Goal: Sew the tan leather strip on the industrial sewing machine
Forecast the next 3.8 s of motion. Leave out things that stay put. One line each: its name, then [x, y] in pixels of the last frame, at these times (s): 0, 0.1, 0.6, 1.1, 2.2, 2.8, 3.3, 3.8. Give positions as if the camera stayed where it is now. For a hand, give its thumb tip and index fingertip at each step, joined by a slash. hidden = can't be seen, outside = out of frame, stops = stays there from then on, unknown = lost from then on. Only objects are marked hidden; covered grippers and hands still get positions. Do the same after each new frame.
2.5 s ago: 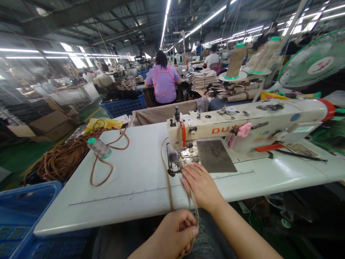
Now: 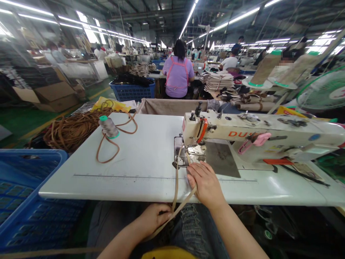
left hand: [174, 214]/[174, 217] [174, 217]/[174, 207] [175, 228]/[174, 223] [170, 225]/[168, 224] [174, 225]/[175, 224] [175, 223]/[176, 215] [176, 222]/[178, 213] [179, 213]/[179, 213]

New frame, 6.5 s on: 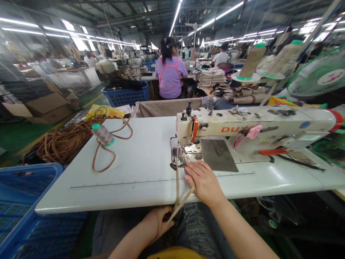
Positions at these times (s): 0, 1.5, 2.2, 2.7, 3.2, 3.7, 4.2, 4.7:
left hand: [175, 224]/[177, 215] [174, 224]/[176, 214] [178, 219]/[179, 215] [181, 219]/[181, 217] [177, 227]/[178, 218] [178, 211]/[181, 219] [188, 207]/[191, 214] [202, 234]/[199, 238]

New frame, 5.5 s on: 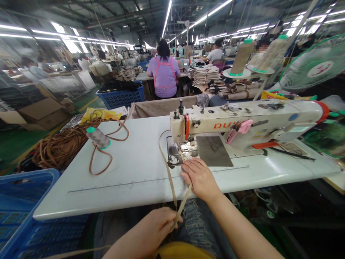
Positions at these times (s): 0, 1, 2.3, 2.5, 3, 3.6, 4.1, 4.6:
left hand: [174, 222]/[182, 224] [175, 226]/[173, 222] [174, 208]/[177, 217] [178, 205]/[182, 212] [179, 211]/[182, 223] [178, 201]/[179, 209] [180, 219]/[187, 222] [189, 243]/[186, 247]

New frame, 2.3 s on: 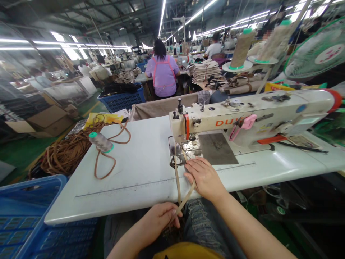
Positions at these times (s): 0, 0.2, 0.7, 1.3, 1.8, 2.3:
left hand: [179, 209]/[183, 218] [183, 206]/[187, 213] [184, 213]/[188, 224] [182, 202]/[185, 210] [185, 221]/[192, 224] [196, 246]/[193, 249]

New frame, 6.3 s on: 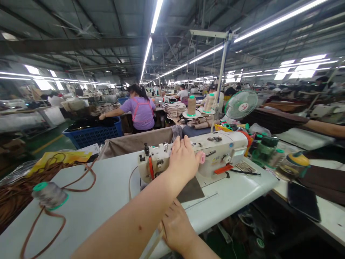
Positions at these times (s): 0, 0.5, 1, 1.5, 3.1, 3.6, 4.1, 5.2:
left hand: [201, 151]/[186, 137] [202, 151]/[188, 135] [172, 193]/[180, 180] [131, 199]/[129, 187] [121, 194]/[122, 186] [127, 241]/[136, 229] [133, 206]/[133, 198] [145, 210]/[146, 206]

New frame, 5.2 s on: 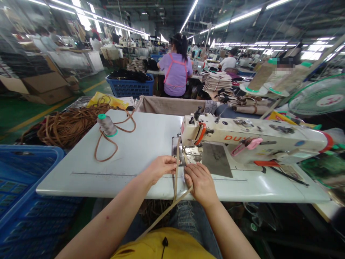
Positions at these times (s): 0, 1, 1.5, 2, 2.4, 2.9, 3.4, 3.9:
left hand: [181, 167]/[180, 164] [182, 170]/[182, 163] [178, 160]/[180, 158] [180, 164]/[179, 161] [180, 169]/[180, 159] [177, 161]/[177, 164] stops

